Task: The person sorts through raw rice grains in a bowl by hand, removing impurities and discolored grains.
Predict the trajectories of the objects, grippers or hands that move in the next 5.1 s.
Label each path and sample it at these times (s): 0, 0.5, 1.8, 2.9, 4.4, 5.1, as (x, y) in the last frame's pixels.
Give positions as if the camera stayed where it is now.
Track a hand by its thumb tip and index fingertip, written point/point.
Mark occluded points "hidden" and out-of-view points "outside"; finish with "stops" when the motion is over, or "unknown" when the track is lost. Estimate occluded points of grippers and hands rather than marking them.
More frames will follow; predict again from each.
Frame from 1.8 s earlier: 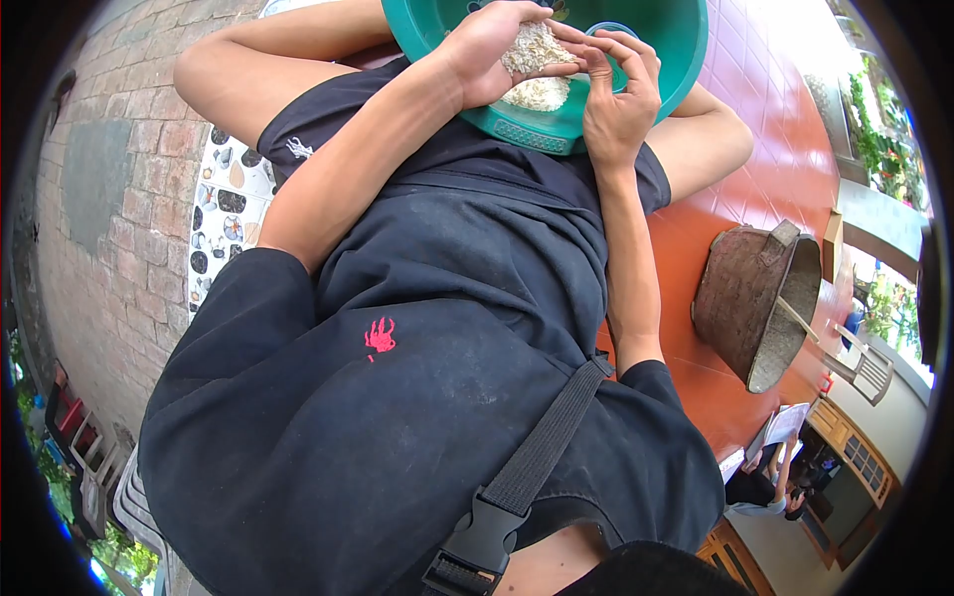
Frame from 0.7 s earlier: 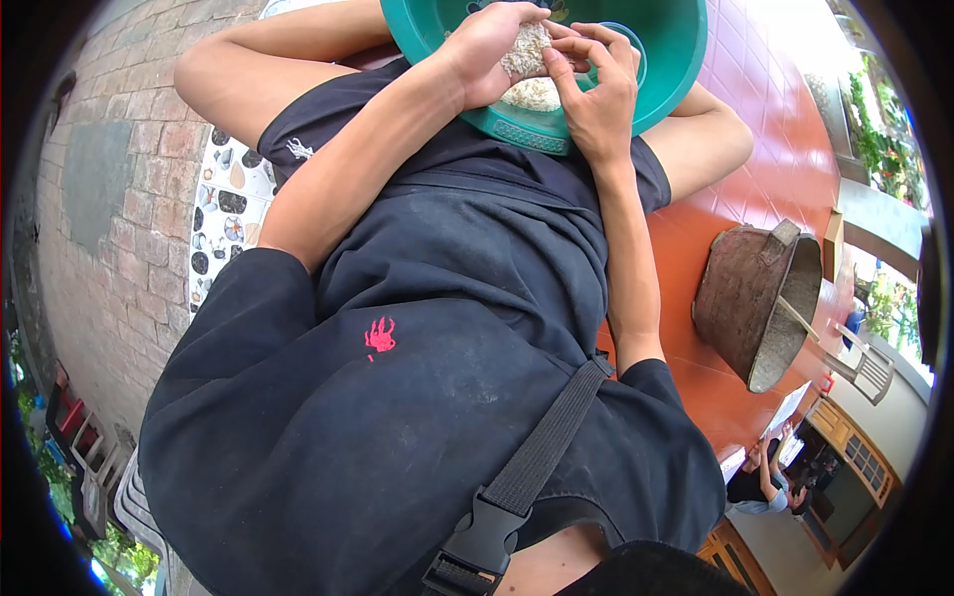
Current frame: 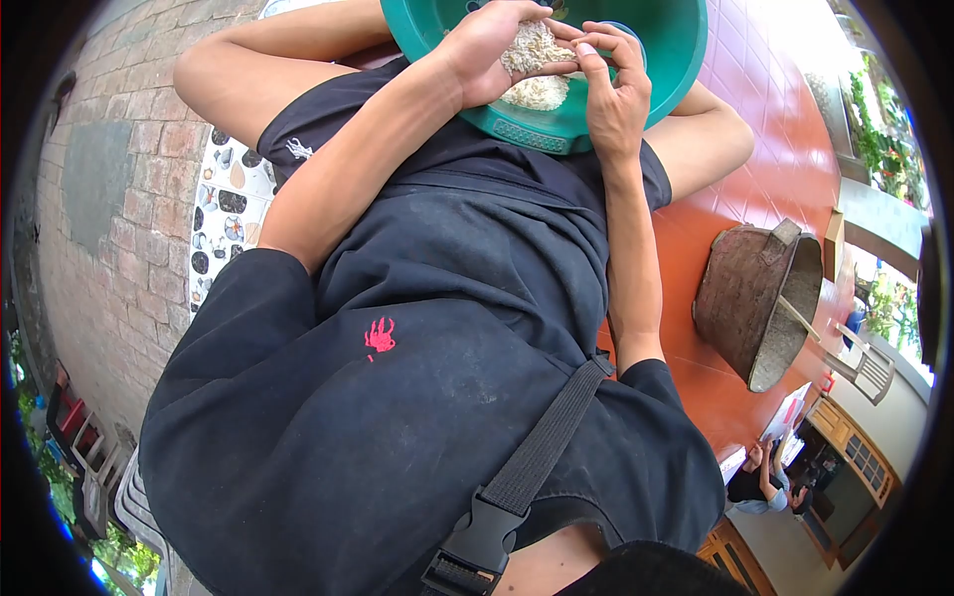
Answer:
left hand: (533, 10)/(571, 33) (536, 10)/(575, 36) (532, 6)/(568, 27) (517, 4)/(549, 15) (532, 10)/(562, 29) (544, 15)/(572, 34)
right hand: (577, 46)/(575, 40) (631, 45)/(629, 34) (610, 40)/(610, 41) (566, 52)/(568, 40) (551, 57)/(561, 49) (591, 46)/(591, 45)

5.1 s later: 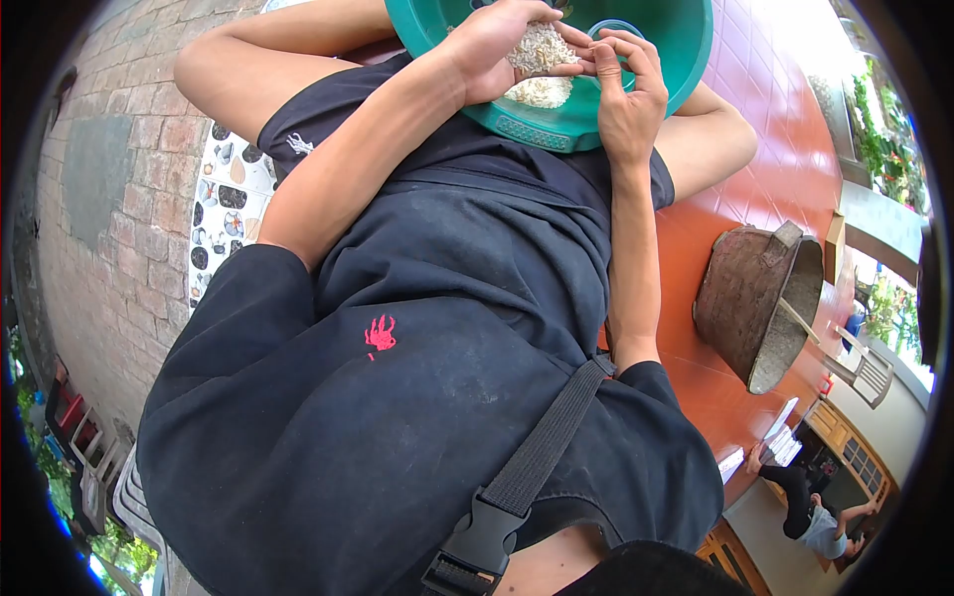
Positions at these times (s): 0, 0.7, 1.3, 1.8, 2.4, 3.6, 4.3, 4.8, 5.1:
right hand: (597, 44)/(596, 44) (610, 43)/(600, 48) (646, 46)/(631, 50) (657, 50)/(642, 48) (655, 48)/(642, 45) (546, 61)/(561, 45) (619, 49)/(628, 44) (541, 66)/(554, 53) (548, 63)/(554, 53)

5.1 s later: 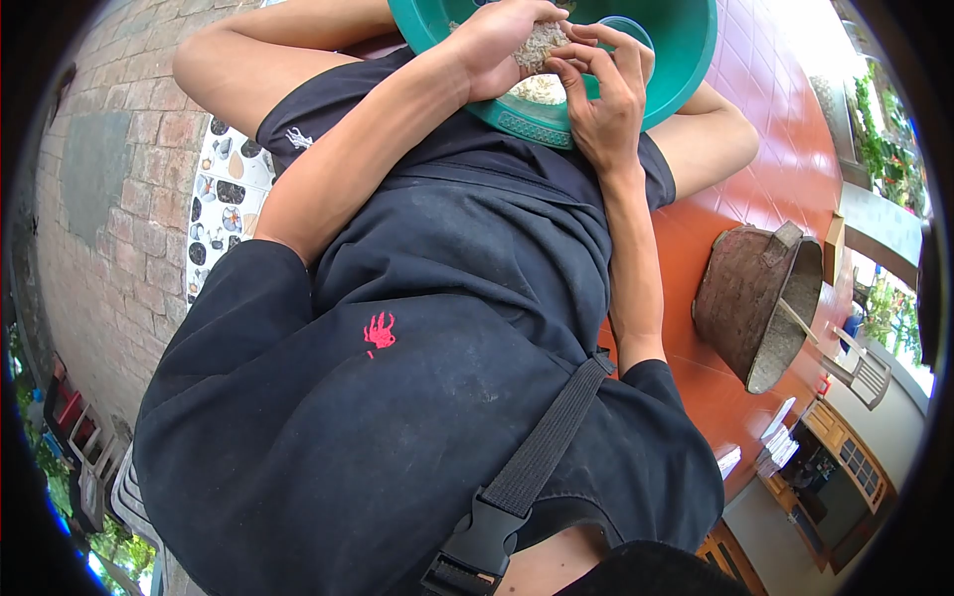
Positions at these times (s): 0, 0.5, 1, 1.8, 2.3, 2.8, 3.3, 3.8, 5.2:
left hand: (547, 9)/(565, 22) (550, 8)/(573, 25) (552, 8)/(577, 26) (549, 6)/(581, 32) (551, 4)/(575, 25) (547, 8)/(565, 22) (553, 8)/(583, 35) (554, 11)/(579, 31) (548, 11)/(572, 26)
right hand: (552, 59)/(557, 50) (572, 54)/(584, 47) (592, 50)/(592, 45) (609, 43)/(611, 37) (552, 59)/(562, 49) (547, 59)/(556, 49) (634, 45)/(634, 38) (561, 50)/(574, 35) (570, 50)/(566, 31)

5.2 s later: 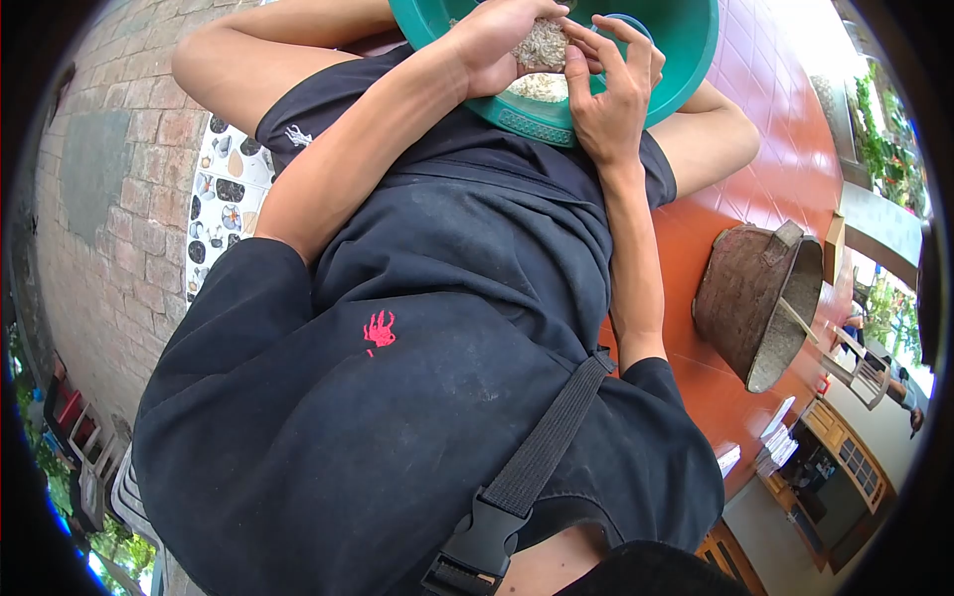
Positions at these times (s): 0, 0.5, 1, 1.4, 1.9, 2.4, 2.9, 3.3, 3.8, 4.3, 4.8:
left hand: (549, 8)/(572, 24) (553, 9)/(577, 29) (557, 10)/(593, 38) (547, 6)/(574, 24) (552, 10)/(577, 29) (555, 10)/(582, 30) (559, 8)/(590, 38) (545, 4)/(575, 24) stops
right hand: (571, 47)/(567, 29) (585, 42)/(582, 38) (624, 43)/(612, 37) (589, 48)/(587, 33) (576, 44)/(578, 40) (592, 39)/(586, 41) (631, 39)/(623, 44) (568, 51)/(571, 38) (564, 48)/(571, 43) (576, 50)/(576, 40) (567, 51)/(569, 42)

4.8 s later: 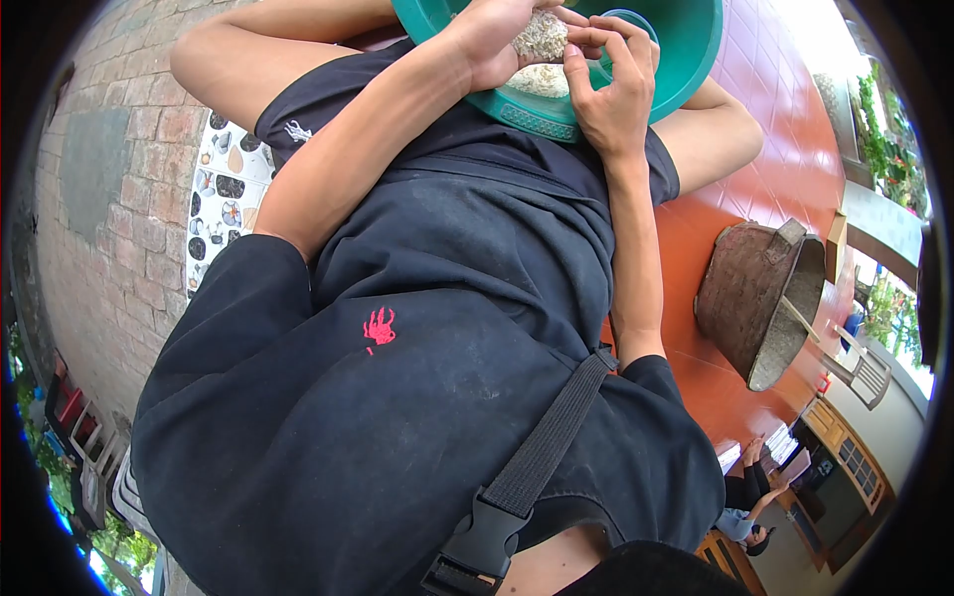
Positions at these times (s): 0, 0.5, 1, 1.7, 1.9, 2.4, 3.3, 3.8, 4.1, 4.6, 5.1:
right hand: (570, 46)/(572, 36) (579, 39)/(582, 34) (631, 36)/(630, 35) (601, 46)/(604, 38) (579, 52)/(582, 42) (564, 48)/(569, 39) (595, 40)/(590, 34) (620, 43)/(620, 30) (585, 43)/(581, 28) (587, 46)/(592, 37) (617, 37)/(620, 35)

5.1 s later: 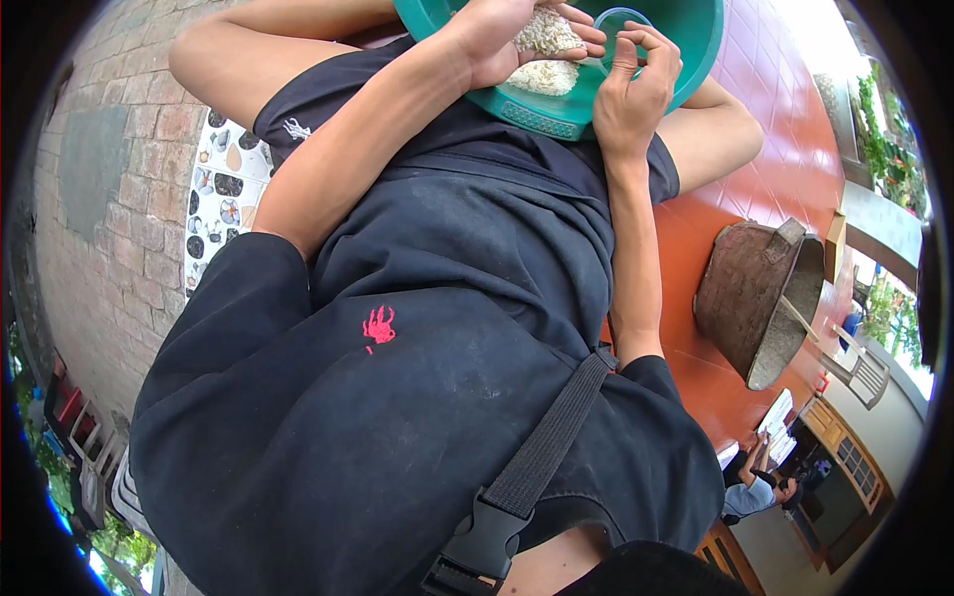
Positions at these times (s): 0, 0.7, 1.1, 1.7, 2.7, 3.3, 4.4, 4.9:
right hand: (619, 36)/(621, 34) (573, 42)/(571, 27) (582, 38)/(578, 28) (577, 39)/(579, 30) (584, 38)/(583, 26) (578, 41)/(578, 28) (564, 49)/(575, 36) (563, 48)/(571, 40)

